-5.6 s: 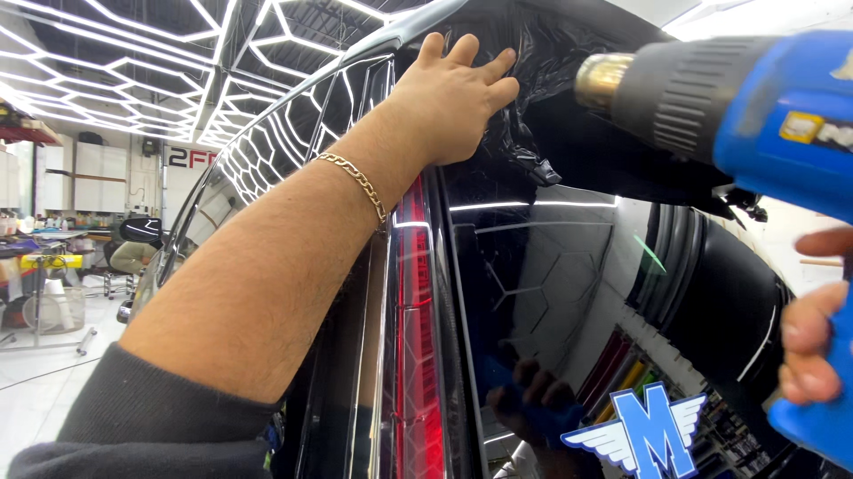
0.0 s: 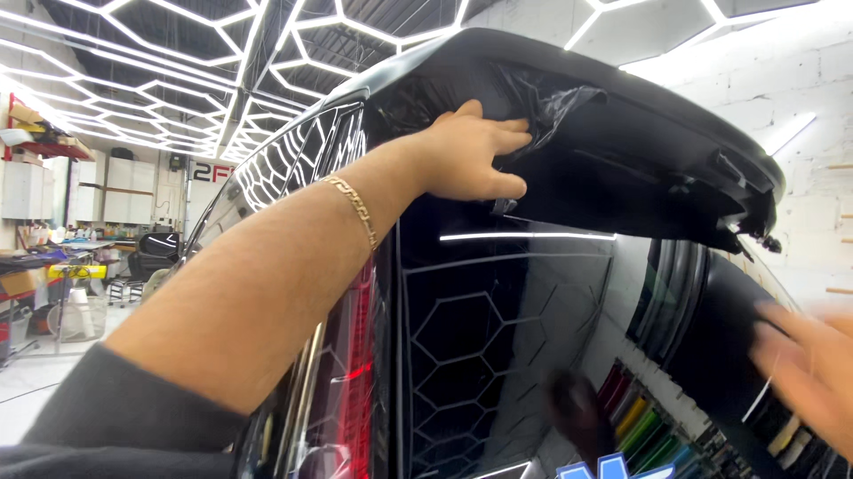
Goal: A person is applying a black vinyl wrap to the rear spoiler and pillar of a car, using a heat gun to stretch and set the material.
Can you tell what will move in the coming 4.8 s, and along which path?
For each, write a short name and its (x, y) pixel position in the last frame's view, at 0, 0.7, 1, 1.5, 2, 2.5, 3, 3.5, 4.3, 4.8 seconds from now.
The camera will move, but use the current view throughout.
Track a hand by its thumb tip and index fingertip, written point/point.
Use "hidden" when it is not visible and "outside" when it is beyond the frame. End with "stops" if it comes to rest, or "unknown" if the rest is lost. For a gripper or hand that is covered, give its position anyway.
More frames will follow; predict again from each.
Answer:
black vinyl wrap sheet: (513, 117) (481, 131) (455, 124) (457, 138) (448, 129) (436, 128) (445, 127) (443, 123) (450, 116) (452, 119)
left hand: (518, 186)/(529, 138) (456, 91)/(441, 109) (421, 124)/(428, 125) (425, 99)/(417, 106) (438, 25)/(424, 52) (454, 44)/(441, 48) (461, 58)/(444, 36) (461, 62)/(432, 45) stops
right hand: (765, 356)/(763, 303) (513, 128)/(488, 119) (471, 119)/(473, 131) (476, 155)/(466, 121) (469, 147)/(474, 127) (448, 136)/(439, 120) (458, 147)/(463, 148) (467, 151)/(451, 134) (487, 140)/(474, 140) (489, 135)/(467, 101)

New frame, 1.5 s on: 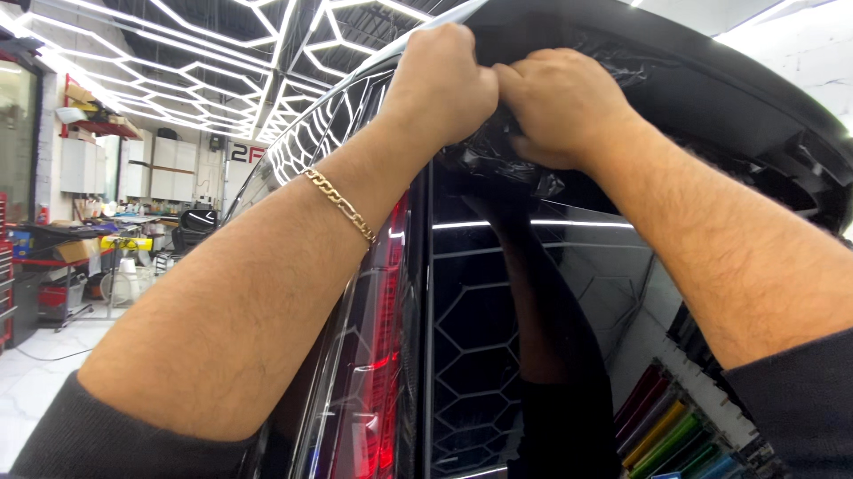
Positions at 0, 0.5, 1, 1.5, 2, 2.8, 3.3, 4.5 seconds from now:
black vinyl wrap sheet: (504, 117) (495, 107) (482, 106) (492, 105) (488, 102) (496, 94) (499, 97) (495, 91)
left hand: (472, 74)/(463, 82) outside/(474, 22) (507, 13)/(492, 19) (515, 28)/(496, 5) (512, 34)/(480, 17) (510, 35)/(476, 21) (509, 39)/(481, 15) (530, 13)/(495, 26)
right hand: (523, 137)/(514, 99) (517, 127)/(523, 105) (495, 114)/(485, 98) (504, 127)/(509, 128) (512, 132)/(496, 114) (536, 120)/(522, 120) (540, 114)/(518, 76) (533, 112)/(507, 99)

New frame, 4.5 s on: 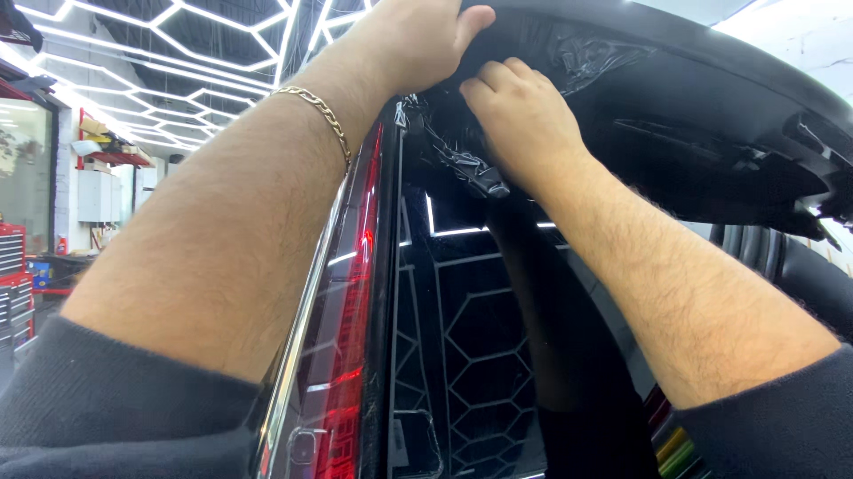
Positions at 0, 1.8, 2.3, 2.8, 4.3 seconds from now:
black vinyl wrap sheet: (464, 93) hidden hidden (485, 95) (463, 105)

